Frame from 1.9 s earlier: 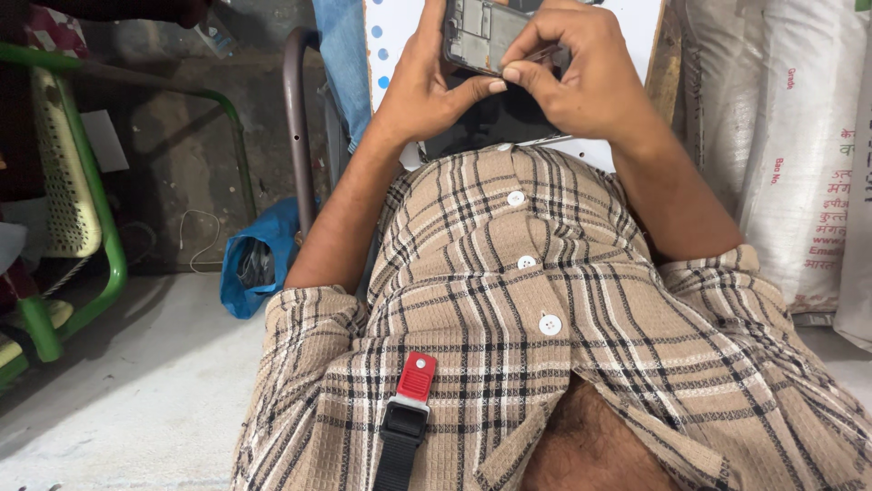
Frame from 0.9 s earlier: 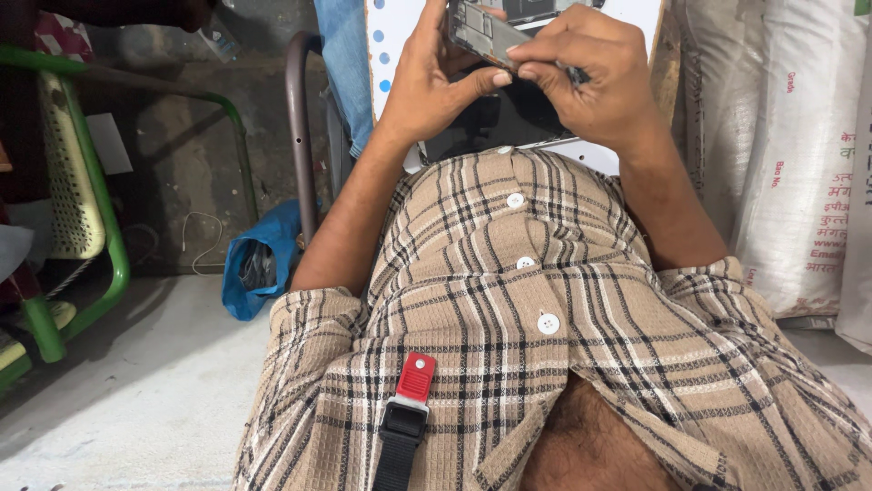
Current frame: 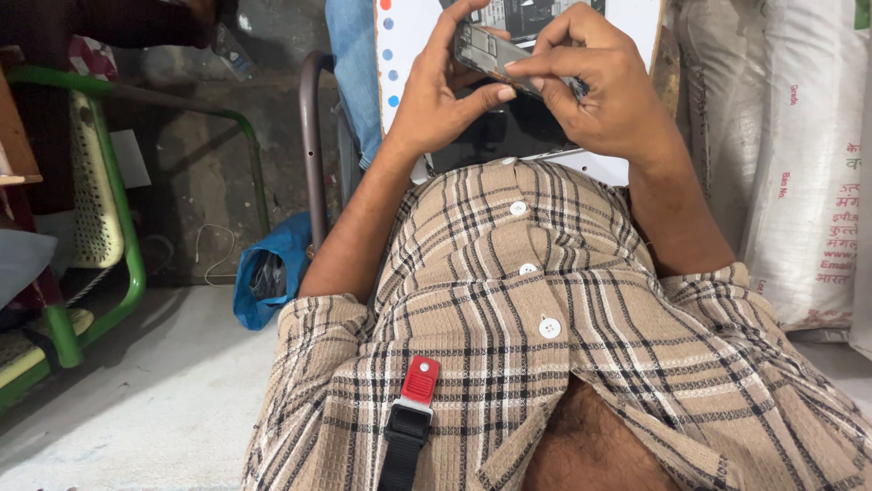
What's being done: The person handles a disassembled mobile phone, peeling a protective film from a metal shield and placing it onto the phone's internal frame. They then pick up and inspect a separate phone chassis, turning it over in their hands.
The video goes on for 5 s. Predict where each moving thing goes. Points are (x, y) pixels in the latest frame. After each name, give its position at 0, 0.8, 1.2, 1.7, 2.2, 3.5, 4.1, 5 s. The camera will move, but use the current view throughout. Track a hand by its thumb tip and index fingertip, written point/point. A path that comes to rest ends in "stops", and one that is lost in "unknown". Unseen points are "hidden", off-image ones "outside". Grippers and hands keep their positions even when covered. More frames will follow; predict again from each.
disassembled phone with grey metal shield: (514, 63) (509, 64) (509, 65) (516, 67) (508, 75) (507, 82) stops
left hand: (512, 95)/(481, 3) (513, 101)/(482, 2) (512, 97)/(481, 3) (514, 99)/outside (504, 102)/(484, 12) (487, 92)/(483, 21) (480, 76)/(488, 18) (486, 80)/(487, 26)
right hand: (538, 77)/(518, 74) (530, 87)/(512, 77) (527, 89)/(512, 72) (528, 91)/(517, 70) (530, 93)/(518, 76) (519, 107)/(521, 91) (523, 104)/(525, 90) (510, 114)/(524, 94)

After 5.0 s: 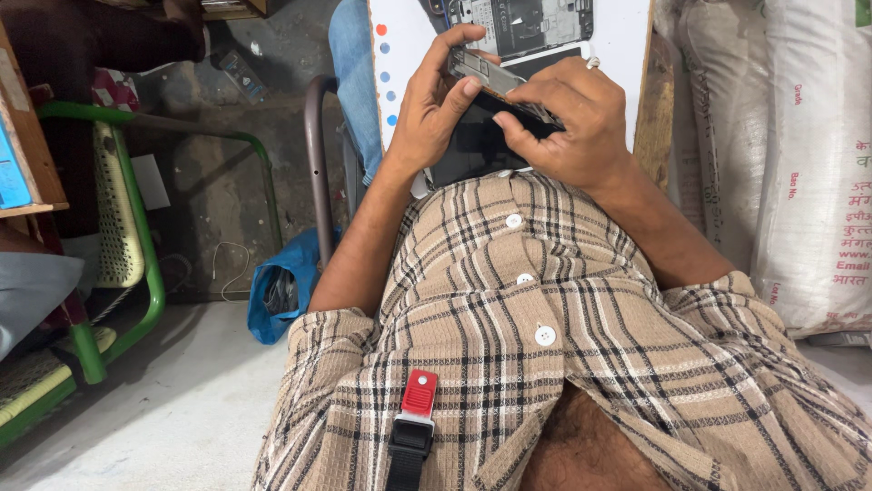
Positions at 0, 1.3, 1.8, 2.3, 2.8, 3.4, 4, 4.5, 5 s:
right hand: (505, 116)/(517, 95) (506, 106)/(519, 95) (509, 102)/(519, 96) (504, 98)/(519, 92) (505, 98)/(520, 92) (500, 103)/(512, 91) (512, 108)/(523, 95) stops

